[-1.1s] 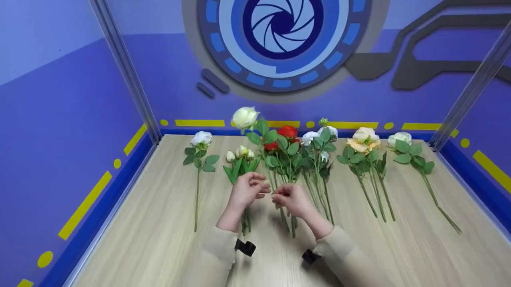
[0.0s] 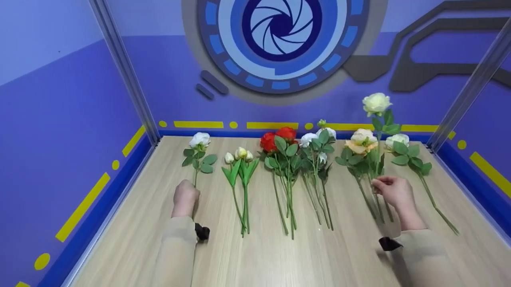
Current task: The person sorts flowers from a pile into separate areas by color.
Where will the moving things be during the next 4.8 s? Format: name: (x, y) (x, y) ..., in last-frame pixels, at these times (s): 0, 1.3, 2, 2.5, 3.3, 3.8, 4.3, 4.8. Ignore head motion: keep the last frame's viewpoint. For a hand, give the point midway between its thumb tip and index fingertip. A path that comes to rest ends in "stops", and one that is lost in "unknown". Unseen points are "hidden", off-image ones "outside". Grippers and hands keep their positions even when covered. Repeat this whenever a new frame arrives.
pale cream-green rose: (379, 142) hidden (421, 170) stops
white rose with long stem: (197, 170) (200, 170) (203, 160) (225, 145) (277, 145) (306, 143) (319, 158) (319, 160)
left hand: (198, 197) (204, 190) (209, 180) (233, 171) (287, 174) (311, 175) (315, 192) (318, 196)

